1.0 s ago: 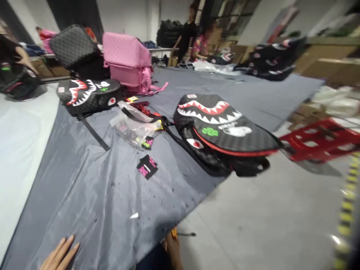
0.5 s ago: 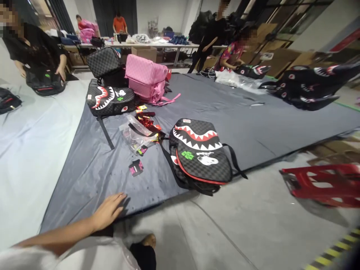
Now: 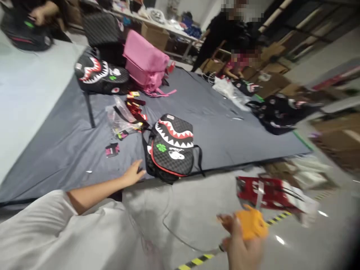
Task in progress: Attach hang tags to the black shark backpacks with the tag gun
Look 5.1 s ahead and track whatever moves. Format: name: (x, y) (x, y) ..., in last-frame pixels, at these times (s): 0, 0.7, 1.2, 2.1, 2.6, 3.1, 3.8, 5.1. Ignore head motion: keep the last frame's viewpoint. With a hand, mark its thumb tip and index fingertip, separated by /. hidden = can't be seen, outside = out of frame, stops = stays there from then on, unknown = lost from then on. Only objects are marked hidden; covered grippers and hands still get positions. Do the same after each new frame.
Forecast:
black checkered shark backpack: (170, 148) (197, 151) (224, 159) (219, 156) (212, 154) (212, 156) (214, 155) (223, 150)
orange air blow gun with hose: (251, 223) (252, 190) (249, 167) (252, 160) (231, 147) (229, 150) (273, 167) (233, 179)
left hand: (145, 173)/(144, 162) (208, 161)/(208, 161) unknown
right hand: (232, 220)/(232, 215) (250, 187)/(244, 192) (252, 168)/(242, 167) (256, 159)/(245, 163) (228, 154)/(227, 158) (233, 149)/(230, 152) (273, 170)/(272, 177) (237, 182)/(237, 187)

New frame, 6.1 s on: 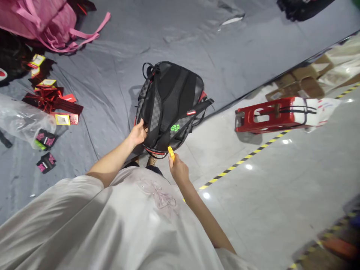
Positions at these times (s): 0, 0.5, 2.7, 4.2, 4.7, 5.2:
black checkered shark backpack: (170, 107) (166, 102) (163, 94) (165, 106) (147, 94) (138, 95)
orange air blow gun with hose: (171, 153) (181, 145) (183, 150) hidden hidden (178, 141)
left hand: (141, 118)/(153, 122) (137, 116)/(151, 120) (166, 124)/(165, 118) (187, 102)/(175, 108) (171, 87)/(161, 100) (154, 82)/(149, 94)
right hand: (170, 159)/(173, 157) (178, 148)/(180, 148) (183, 157)/(181, 153) unknown

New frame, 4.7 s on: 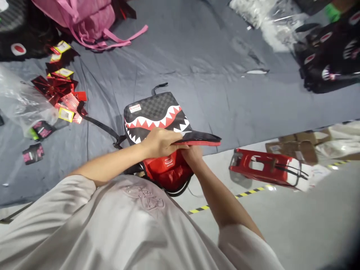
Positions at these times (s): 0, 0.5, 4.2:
black checkered shark backpack: (159, 139) (150, 131) (113, 158)
left hand: (187, 143)/(172, 144) (171, 127)/(162, 131) (19, 244)/(24, 235)
right hand: (182, 144)/(184, 143) (174, 178)/(173, 184) unknown

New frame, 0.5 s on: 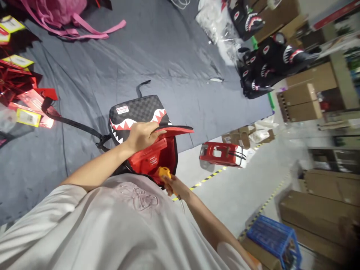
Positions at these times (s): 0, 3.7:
black checkered shark backpack: (145, 137) (104, 167)
left hand: (165, 131)/(155, 135) outside

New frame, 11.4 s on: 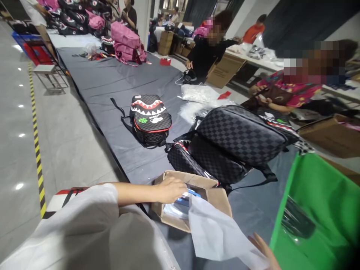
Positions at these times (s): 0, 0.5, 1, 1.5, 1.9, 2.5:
translucent white sheet: hidden (192, 211) (192, 212) (181, 215) (181, 216) (181, 210)
blue tape dispenser: (188, 195) (187, 193) (197, 197) (195, 202) (199, 201) (195, 195)
left hand: (182, 197)/(187, 192) (177, 201)/(180, 194) (190, 198)/(194, 195) (188, 205)/(190, 194) (195, 202)/(193, 193) (190, 196)/(189, 188)

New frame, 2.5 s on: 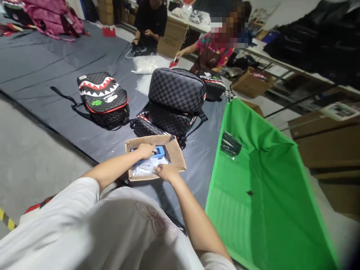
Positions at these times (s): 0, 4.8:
left hand: (154, 154)/(154, 149) (3, 28)/(7, 29)

